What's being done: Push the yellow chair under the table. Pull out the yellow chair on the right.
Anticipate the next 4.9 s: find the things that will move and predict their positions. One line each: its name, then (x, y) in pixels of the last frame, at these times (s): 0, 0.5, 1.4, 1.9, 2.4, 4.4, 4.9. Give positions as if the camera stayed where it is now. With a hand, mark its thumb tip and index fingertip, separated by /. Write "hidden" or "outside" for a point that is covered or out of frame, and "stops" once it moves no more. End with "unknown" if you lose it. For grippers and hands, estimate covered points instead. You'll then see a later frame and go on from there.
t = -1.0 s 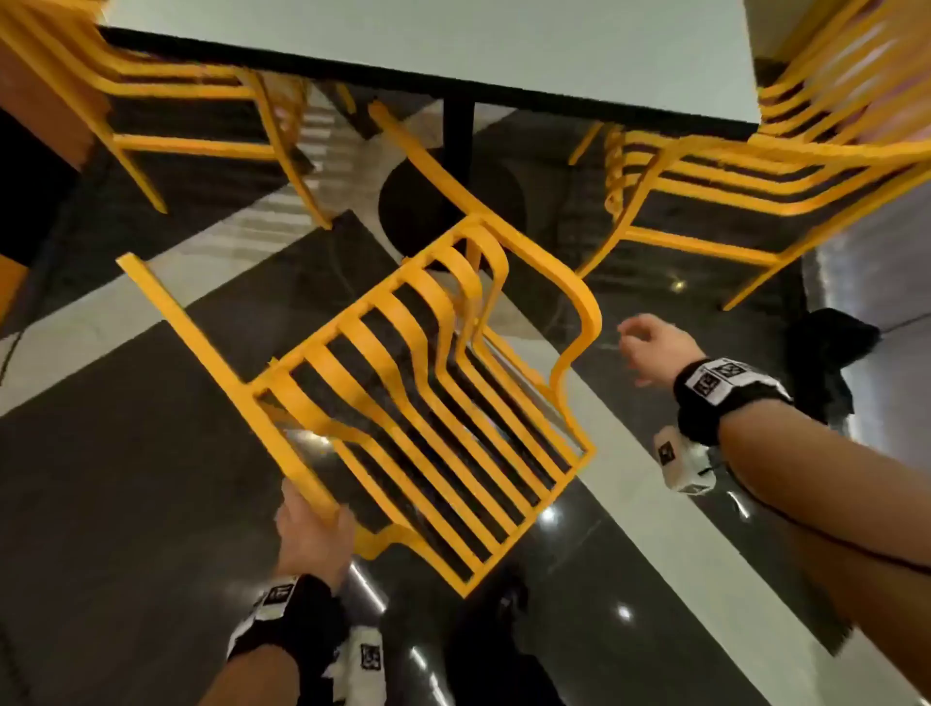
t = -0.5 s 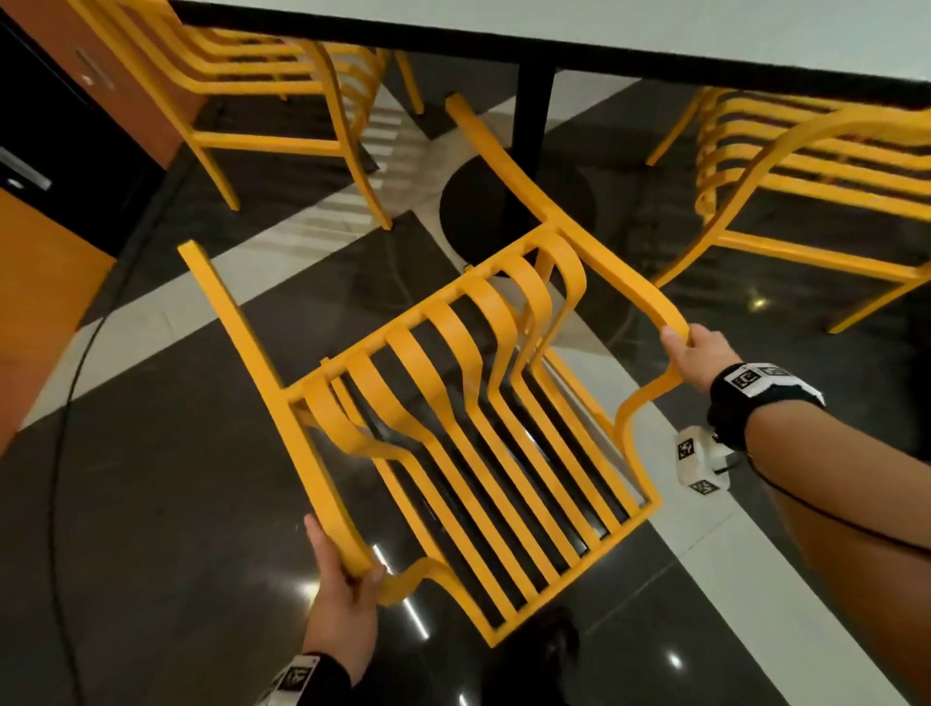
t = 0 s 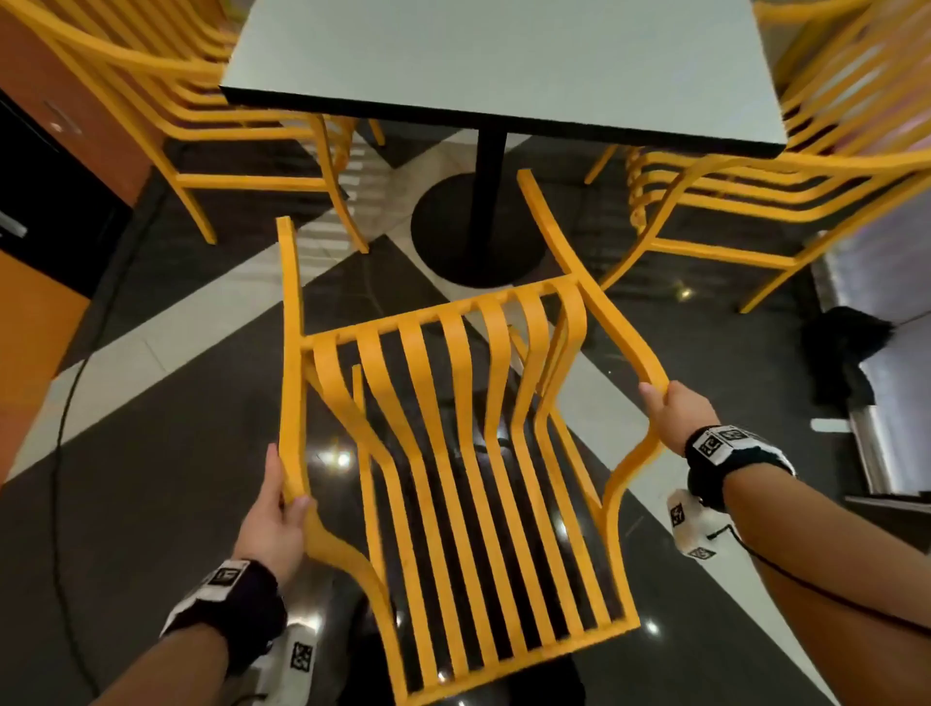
yellow slatted armchair: (465, 444) (417, 491) (435, 457) (437, 429) (432, 403) (449, 279) (449, 279)
left hand: (308, 491)/(274, 438) (242, 378)/(229, 331) (213, 673)/(202, 687) (197, 598)/(190, 609) (180, 457)/(208, 450) unknown
right hand: (642, 383)/(660, 409) (658, 379)/(677, 422) (639, 307)/(688, 319) (638, 656)/(658, 663) (680, 519)/(669, 506) unknown

